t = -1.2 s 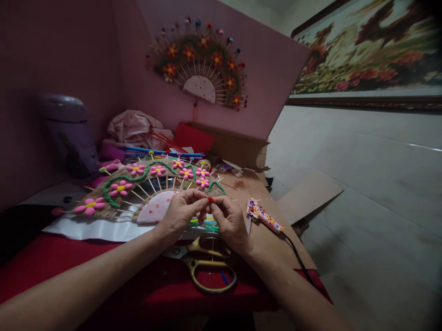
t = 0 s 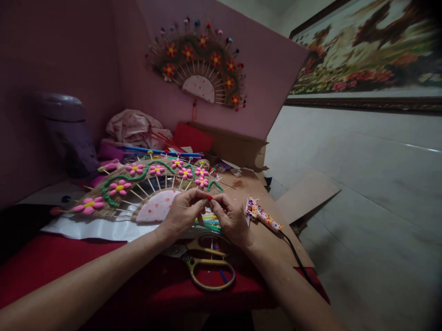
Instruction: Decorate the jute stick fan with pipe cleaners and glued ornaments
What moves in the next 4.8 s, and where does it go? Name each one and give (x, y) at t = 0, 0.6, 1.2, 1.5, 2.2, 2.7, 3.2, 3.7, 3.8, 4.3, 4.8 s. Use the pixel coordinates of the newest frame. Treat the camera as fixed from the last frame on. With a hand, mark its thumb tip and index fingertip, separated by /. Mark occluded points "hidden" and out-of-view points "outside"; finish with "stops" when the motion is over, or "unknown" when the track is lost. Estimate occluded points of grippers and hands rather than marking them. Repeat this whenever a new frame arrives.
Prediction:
small red pipe cleaner piece: (210, 198) (209, 202) (210, 199) (211, 200) (211, 197) (212, 200) (214, 208) (213, 204) (213, 205) (211, 203) (211, 199)
left hand: (212, 200)/(211, 201) (213, 202)/(210, 205) (212, 203)/(212, 203) (212, 203)/(213, 203) (213, 198)/(212, 197) (213, 201)/(212, 202) (215, 209)/(214, 213) (215, 204)/(213, 208) (215, 205)/(213, 209) (214, 207)/(211, 209) (215, 202)/(211, 205)
right hand: (213, 203)/(209, 204) (213, 207)/(208, 208) (214, 204)/(209, 207) (214, 204)/(211, 208) (216, 198)/(213, 206) (217, 200)/(217, 203) (216, 206)/(218, 207) (214, 203)/(215, 205) (214, 204)/(215, 206) (211, 204)/(212, 209) (215, 199)/(212, 204)

